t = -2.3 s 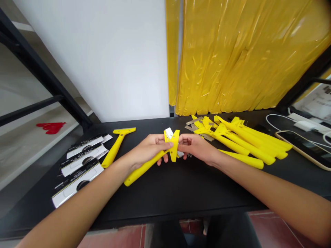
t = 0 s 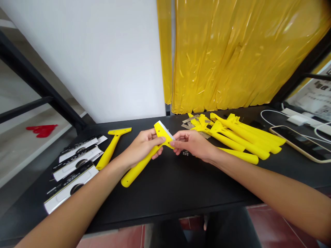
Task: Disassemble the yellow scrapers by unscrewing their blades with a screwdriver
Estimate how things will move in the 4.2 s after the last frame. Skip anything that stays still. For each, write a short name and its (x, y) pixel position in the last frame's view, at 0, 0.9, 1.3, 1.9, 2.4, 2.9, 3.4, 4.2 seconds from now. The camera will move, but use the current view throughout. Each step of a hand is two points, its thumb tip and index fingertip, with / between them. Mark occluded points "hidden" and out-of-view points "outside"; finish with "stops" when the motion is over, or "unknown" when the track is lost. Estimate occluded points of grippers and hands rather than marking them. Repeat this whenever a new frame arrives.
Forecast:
yellow scraper with blade: (150, 154) (152, 156) (151, 155) (153, 155) (155, 162) (155, 162) (155, 164) (152, 159)
left hand: (169, 138)/(169, 139) (170, 138)/(169, 144) (167, 135)/(167, 138) (168, 136)/(166, 138) (172, 141)/(172, 142) (173, 142)/(173, 144) (174, 142)/(173, 145) (173, 144)/(171, 148)
right hand: (169, 144)/(171, 144) (178, 133)/(179, 137) (181, 150)/(179, 150) (176, 142)/(176, 144) (173, 142)/(171, 143) (172, 143)/(175, 140) (172, 146)/(173, 140) (170, 147)/(172, 150)

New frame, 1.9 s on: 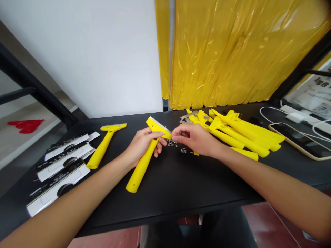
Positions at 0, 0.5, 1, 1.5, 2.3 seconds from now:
yellow scraper with blade: (148, 154) (150, 160) (150, 161) (150, 162) (147, 157)
left hand: (164, 133)/(163, 135) (169, 138)/(169, 140) (170, 139)/(170, 141) (171, 140)/(170, 142) (170, 142)/(167, 146)
right hand: (173, 139)/(173, 141) (169, 140)/(168, 140) (169, 141)/(172, 138) (169, 144)/(170, 137) (166, 145)/(168, 147)

